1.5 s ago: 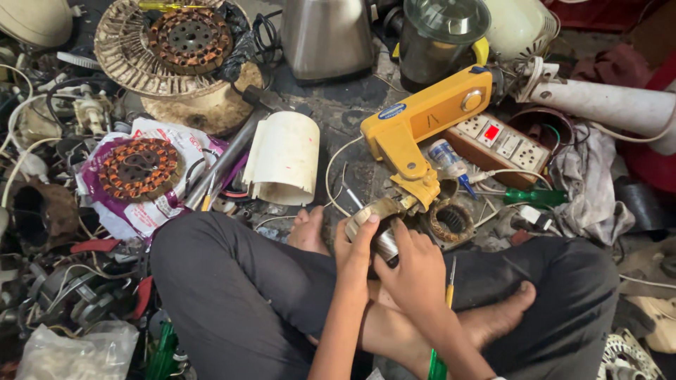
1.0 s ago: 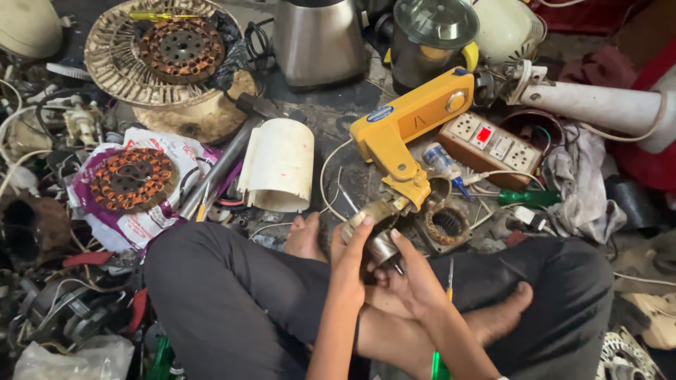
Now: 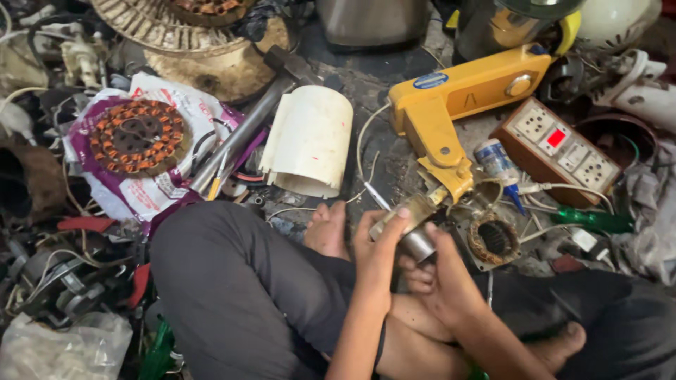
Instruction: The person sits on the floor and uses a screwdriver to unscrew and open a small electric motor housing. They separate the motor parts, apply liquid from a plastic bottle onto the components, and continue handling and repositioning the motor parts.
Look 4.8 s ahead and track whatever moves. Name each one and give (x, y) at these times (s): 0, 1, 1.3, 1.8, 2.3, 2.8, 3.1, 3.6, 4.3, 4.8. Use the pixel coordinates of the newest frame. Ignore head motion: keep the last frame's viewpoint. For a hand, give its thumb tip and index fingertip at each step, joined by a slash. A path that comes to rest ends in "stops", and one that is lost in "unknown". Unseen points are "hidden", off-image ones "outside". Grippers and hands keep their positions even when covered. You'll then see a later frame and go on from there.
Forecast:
steel rotor with shaft: (418, 245) (406, 225) (404, 219) (391, 221) stops
plastic oil bottle with blue nozzle: (497, 166) (497, 166) (497, 166) (513, 167) (478, 172) (465, 162) (458, 160) (466, 165) stops
left hand: (399, 215)/(396, 221) (438, 248)/(392, 209) (436, 246)/(386, 203) (371, 222)/(385, 215) (372, 215)/(396, 226) (372, 218)/(395, 227) (372, 220)/(388, 222) stops
right hand: (418, 240)/(421, 234) (465, 231)/(450, 237) (502, 164)/(523, 137) (506, 149)/(503, 150) (480, 183)/(494, 154) (445, 179)/(491, 137) (434, 178)/(482, 133) (440, 187)/(492, 143) (438, 189)/(495, 149) (438, 189)/(494, 149)

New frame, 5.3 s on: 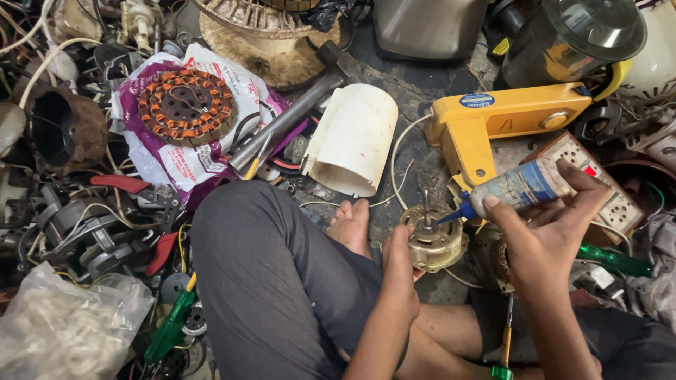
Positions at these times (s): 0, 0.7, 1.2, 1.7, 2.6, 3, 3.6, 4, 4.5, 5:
steel rotor with shaft: (428, 225) (428, 225) (430, 224) (435, 232) (437, 237) (438, 240) (418, 212) stops
plastic oil bottle with blue nozzle: (518, 188) (508, 195) (518, 208) (562, 258) (542, 240) (529, 220) (530, 230) (547, 245) (571, 272) (532, 233)
left hand: (406, 228)/(415, 229) (406, 227)/(414, 228) (405, 227)/(414, 228) (419, 234)/(415, 223) (415, 221)/(415, 212) (419, 222)/(412, 209) (425, 224)/(422, 233) stops
right hand: (491, 201)/(560, 174) (485, 207)/(553, 181) (496, 218)/(575, 202) (566, 256)/(590, 255) (537, 241)/(579, 243) (512, 229)/(574, 217) (512, 235)/(574, 222) (527, 252)/(593, 243) (553, 279)/(623, 271) (517, 240)/(573, 231)

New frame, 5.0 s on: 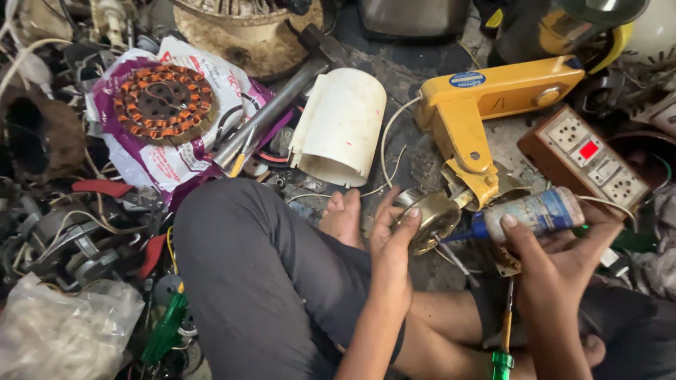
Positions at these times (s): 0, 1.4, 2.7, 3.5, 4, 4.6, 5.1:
brass-coloured motor end housing: (431, 222) (440, 227) (440, 235) (433, 232) (437, 235) (434, 220) (416, 220)
steel rotor with shaft: (410, 199) (437, 213) (426, 219) (422, 218) (422, 216) (451, 257) (596, 375)
plastic oil bottle with blue nozzle: (528, 215) (522, 141) stops
left hand: (414, 213)/(413, 224) (411, 214)/(432, 232) (461, 277)/(455, 225) (445, 269)/(423, 220) (464, 264)/(413, 218) (443, 219)/(409, 202) (402, 195)/(421, 203)
right hand: (512, 224)/(571, 212) (442, 275)/(474, 236) (425, 260)/(425, 231) (424, 259)/(429, 227) (430, 259)/(435, 222) (439, 263)/(442, 251) (587, 372)/(571, 346)

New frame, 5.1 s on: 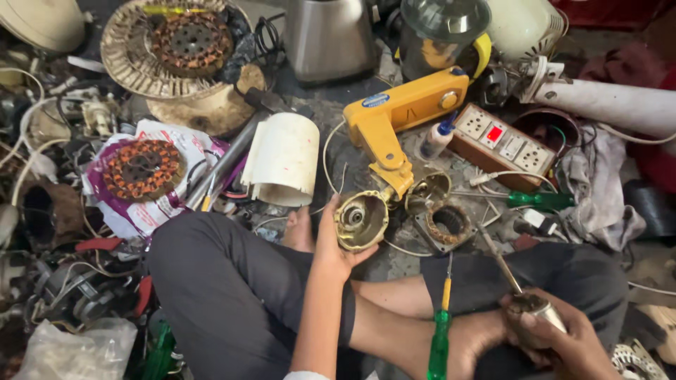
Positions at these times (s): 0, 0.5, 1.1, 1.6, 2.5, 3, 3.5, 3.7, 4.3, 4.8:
steel rotor with shaft: (536, 319) (499, 305) (497, 303) (481, 305) (469, 307) (483, 296) (486, 297) (484, 297) (472, 300) (490, 294)
green-handled screwdriver with yellow shaft: (443, 315) (443, 315) (443, 315) (443, 315) (443, 315) (443, 315) (443, 315) (443, 315) (418, 293) (413, 260)
left hand: (334, 199)/(358, 204) (323, 205)/(352, 205) (385, 237)/(383, 224) (476, 248)/(471, 246) (459, 278)/(452, 274) (436, 265)/(432, 264) (409, 254)/(408, 254) (413, 266)/(411, 262) (405, 287)/(404, 275) (360, 243)/(356, 234)
right hand: (524, 317)/(515, 300) (489, 303)/(481, 287) (483, 302)/(479, 284) (464, 310)/(475, 283) (447, 314)/(470, 280) (469, 308)/(479, 270) (472, 311)/(477, 274) (470, 310)/(475, 277) (460, 311)/(466, 278) (467, 302)/(487, 270)

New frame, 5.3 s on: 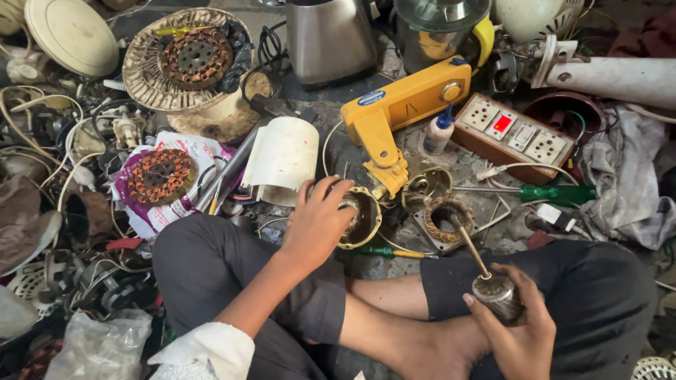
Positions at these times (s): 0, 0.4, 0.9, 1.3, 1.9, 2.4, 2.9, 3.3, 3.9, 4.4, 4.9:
brass-coloured motor end housing: (356, 217) (356, 218) (356, 230) (352, 227) (352, 227) (352, 227) (358, 230) stops
left hand: (345, 224)/(349, 217) (346, 225)/(347, 215) (345, 227)/(342, 219) (338, 223)/(331, 217) (393, 247)/(390, 245) (342, 231)/(331, 201) (349, 237)/(341, 198) (347, 227)/(346, 210) (357, 237)/(354, 229) (357, 241)/(354, 239) (358, 244)/(357, 241)

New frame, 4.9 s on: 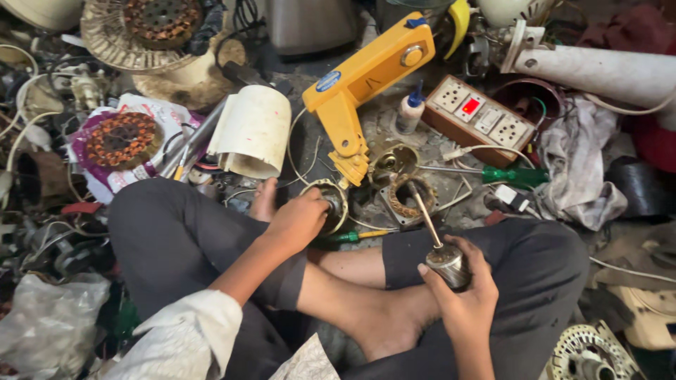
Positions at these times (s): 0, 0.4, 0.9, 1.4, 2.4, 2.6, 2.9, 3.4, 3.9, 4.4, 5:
brass-coloured motor end housing: (326, 206) (324, 206) (323, 204) (319, 197) (307, 198) stops
steel rotor with shaft: (448, 266) (446, 266) (441, 266) (441, 266) (440, 264) (440, 263) (439, 263) (440, 264) (439, 264) (435, 265) (421, 266)
left hand: (323, 216)/(323, 213) (323, 208)/(317, 200) (318, 200)/(315, 196) (301, 189)/(308, 171) (336, 218)/(344, 213) (343, 223)/(340, 215) (351, 224)/(344, 211) (350, 213)/(346, 214) (350, 217)/(353, 208) (353, 208)/(348, 202) (361, 200)/(364, 196)
right hand: (424, 267)/(452, 240) (422, 269)/(451, 240) (418, 269)/(443, 240) (418, 269)/(444, 240) (417, 269)/(444, 240) (417, 268)/(443, 239) (416, 268)/(442, 239) (416, 268)/(442, 239) (416, 269)/(442, 241) (413, 271)/(440, 239) (402, 273)/(422, 243)

